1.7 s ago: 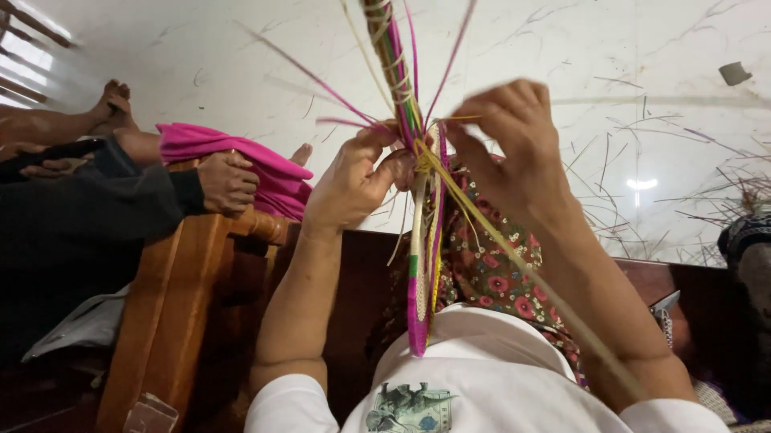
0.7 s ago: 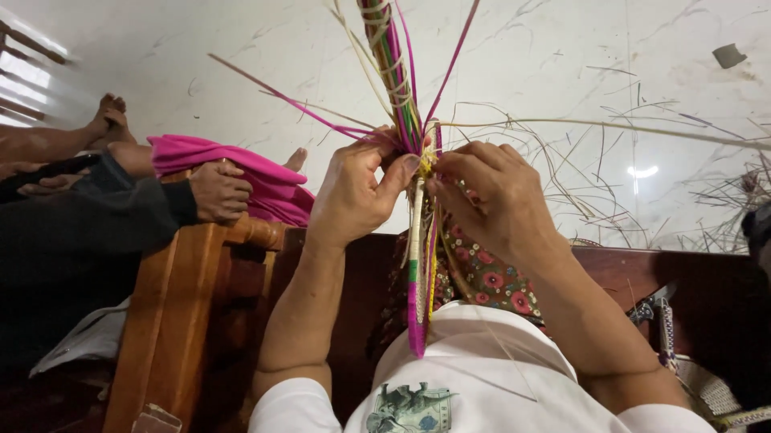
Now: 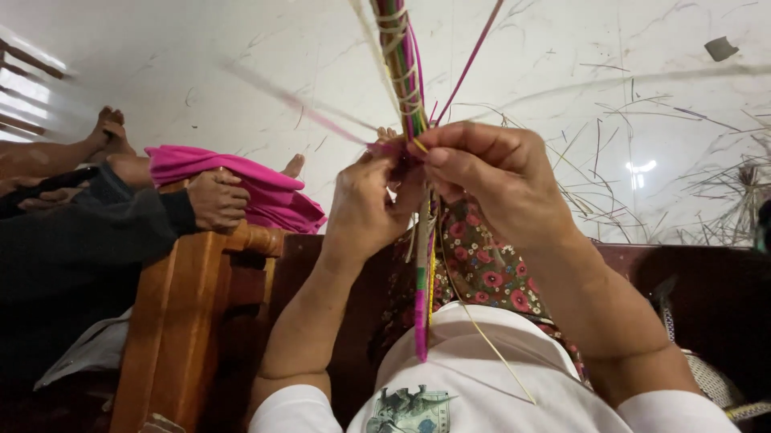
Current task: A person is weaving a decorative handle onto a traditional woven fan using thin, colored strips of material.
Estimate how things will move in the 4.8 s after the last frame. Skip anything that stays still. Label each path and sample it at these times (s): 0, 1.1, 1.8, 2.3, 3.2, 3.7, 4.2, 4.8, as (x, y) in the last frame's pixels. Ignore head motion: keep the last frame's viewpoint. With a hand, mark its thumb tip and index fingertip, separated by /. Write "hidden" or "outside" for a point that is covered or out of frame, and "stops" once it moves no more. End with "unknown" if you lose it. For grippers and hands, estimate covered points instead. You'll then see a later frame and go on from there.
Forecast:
woven fan with pink and yellow trim: (425, 202) (406, 210) (395, 208) (413, 201) (413, 209) (406, 212) (416, 213) (425, 210)
left hand: (418, 166)/(413, 167) (384, 168)/(398, 150) (386, 167)/(392, 182) (402, 174)/(383, 190) (397, 171)/(403, 174) (406, 157)/(399, 196) (406, 174)/(425, 165) (421, 189)/(405, 191)
right hand: (436, 163)/(419, 147) (384, 172)/(387, 160) (402, 183)/(389, 175) (387, 142)/(381, 137) (407, 179)/(414, 169) (416, 210)/(405, 204) (415, 190)/(424, 185) (434, 164)/(419, 159)

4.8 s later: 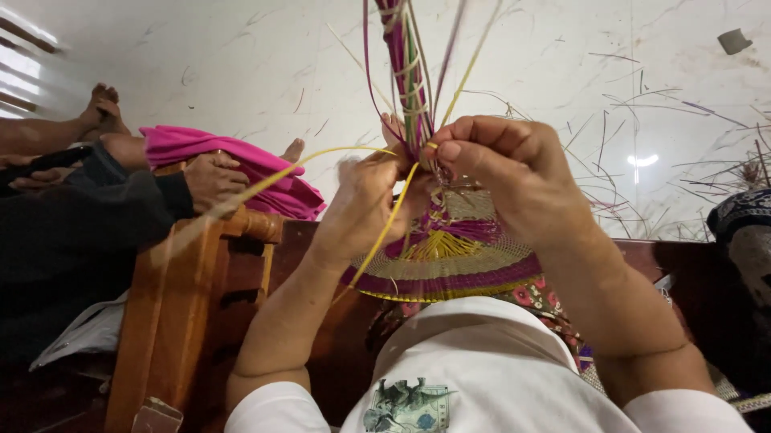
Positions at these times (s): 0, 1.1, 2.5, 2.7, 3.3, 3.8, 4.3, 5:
woven fan with pink and yellow trim: (434, 204) (446, 189) (439, 197) (443, 197) (442, 187) (438, 199) (439, 193) (429, 192)
left hand: (428, 183)/(412, 184) (430, 149)/(450, 138) (431, 157)/(438, 139) (433, 162)/(435, 159) (410, 152)/(426, 144) (427, 155)/(432, 157) (425, 167)/(428, 164) (412, 152)/(427, 151)
right hand: (446, 158)/(430, 152) (579, 212)/(574, 206) (432, 141)/(438, 127) (421, 140)/(441, 116) (422, 204)/(435, 214) (445, 177)/(443, 153) (412, 150)/(418, 140) (423, 238)/(420, 245)

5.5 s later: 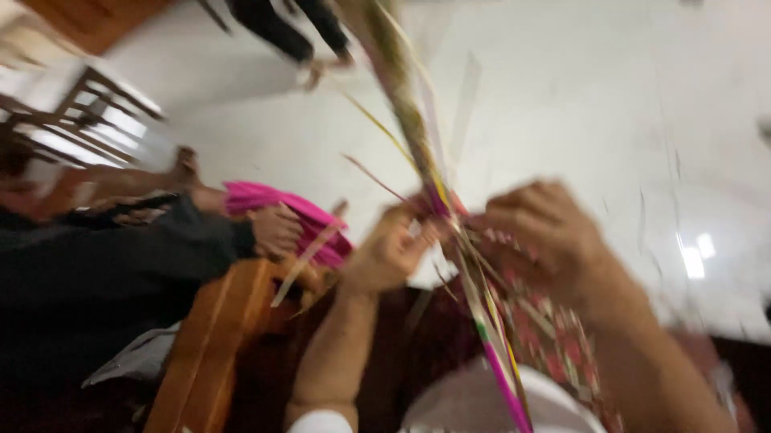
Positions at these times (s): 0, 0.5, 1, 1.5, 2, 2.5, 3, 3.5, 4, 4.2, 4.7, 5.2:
woven fan with pink and yellow trim: (458, 247) (456, 243) (444, 244) (439, 236) (451, 254) (450, 258) (446, 261) (450, 257) (455, 258) stops
left hand: (446, 215)/(458, 206) (453, 209)/(446, 220) (441, 208)/(436, 220) (427, 202)/(433, 187) (437, 229)/(451, 201) (431, 229)/(443, 212) (427, 230)/(436, 207) (436, 218)/(451, 201) (437, 221)/(452, 202) (443, 222)/(454, 202) (442, 224)/(447, 209) (446, 210)/(448, 212)
right hand: (481, 239)/(476, 218) (457, 221)/(453, 214) (449, 223)/(446, 218) (441, 200)/(451, 181) (469, 228)/(466, 224) (439, 178)/(448, 173) (416, 229)/(425, 227) (455, 288)/(443, 289) (454, 240)/(455, 213) (448, 214)/(447, 215) (436, 212)/(438, 198) (458, 279)/(444, 287)

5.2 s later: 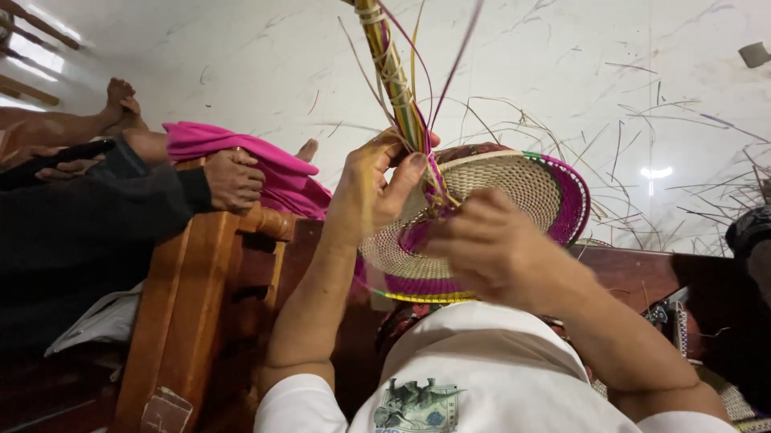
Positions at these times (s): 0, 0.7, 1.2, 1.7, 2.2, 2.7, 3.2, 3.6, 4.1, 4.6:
woven fan with pink and yellow trim: (441, 207) (445, 204) (447, 202) (440, 209) (436, 211) (430, 193) (423, 187) (449, 181) (462, 173) (463, 187)
left hand: (427, 157)/(428, 160) (436, 177)/(431, 174) (431, 173)/(430, 170) (419, 153)/(429, 157) (418, 160)/(420, 168) (421, 146)/(427, 145) (403, 143)/(419, 124) (432, 152)/(450, 146) (456, 162)/(464, 132) (477, 148)/(483, 134)
right hand: (440, 236)/(424, 246) (420, 147)/(435, 151) (433, 140)/(443, 129) (432, 210)/(430, 201) (431, 170)/(425, 165) (452, 138)/(459, 122) (425, 285)/(431, 214) (461, 149)/(458, 135) (472, 91)/(480, 102) (471, 149)/(474, 133)

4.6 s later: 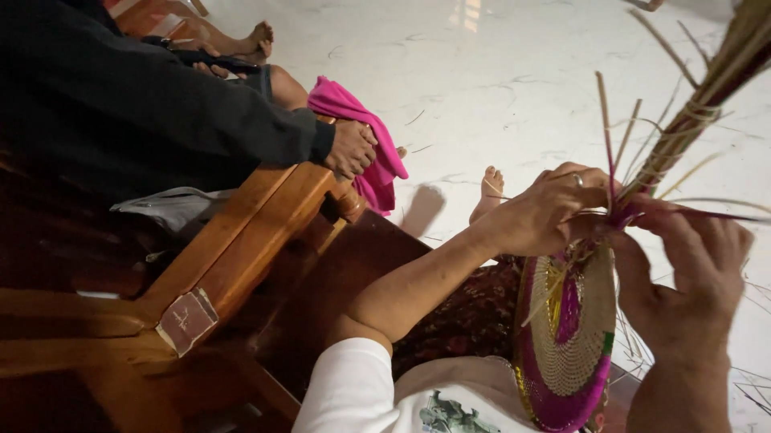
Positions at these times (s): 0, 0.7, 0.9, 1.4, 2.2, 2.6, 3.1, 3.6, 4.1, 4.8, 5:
woven fan with pink and yellow trim: (584, 259) (586, 268) (583, 270) (599, 281) (593, 274) (587, 269) (578, 272) (573, 273) (552, 269) (553, 268) (549, 263)
left hand: (607, 231)/(625, 222) (617, 230)/(586, 239) (593, 231)/(600, 242) (588, 245)/(599, 242) (599, 230)/(615, 225) (590, 232)/(573, 239) (586, 225)/(605, 216) (566, 236)/(577, 221) (552, 244)/(561, 238) (558, 233)/(574, 219) (548, 231)/(562, 219)
right hand: (621, 230)/(636, 218) (612, 289)/(607, 275) (604, 258)/(619, 249) (647, 265)/(633, 245) (608, 258)/(609, 259) (610, 262)/(613, 249) (587, 260)/(595, 252) (617, 246)/(614, 224) (595, 227)/(596, 223) (558, 245)/(571, 229) (554, 234)/(566, 226)

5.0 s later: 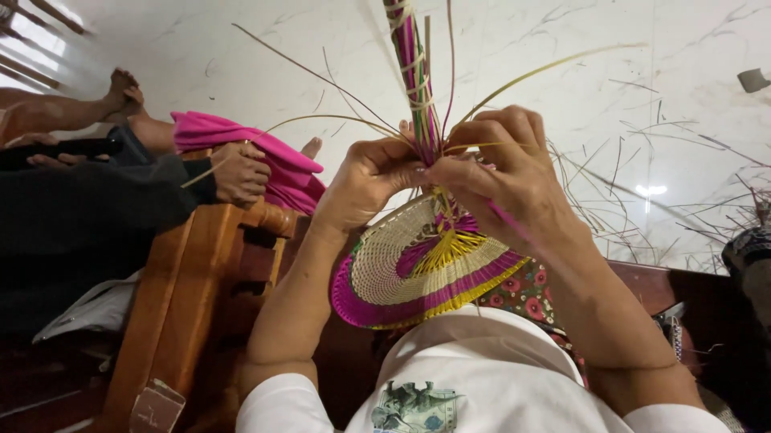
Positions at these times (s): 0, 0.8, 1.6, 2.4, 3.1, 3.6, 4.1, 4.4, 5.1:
woven fan with pink and yellow trim: (441, 207) (466, 203) (463, 189) (462, 199) (471, 198) (466, 204) (461, 199) (469, 203) (463, 196)
left hand: (431, 176)/(438, 158) (443, 169)/(458, 154) (422, 155)/(433, 151) (454, 152)/(465, 148) (456, 171)/(451, 178) (456, 173)/(456, 172) (469, 155)/(476, 158) (469, 164)/(444, 187) (464, 148)/(463, 160)
right hand: (432, 178)/(434, 168) (452, 150)/(454, 141) (462, 154)/(463, 147) (463, 170)/(462, 158) (465, 145)/(466, 132) (472, 151)/(473, 126) (469, 217)/(464, 204) (474, 174)/(488, 163) (645, 123)/(621, 119)

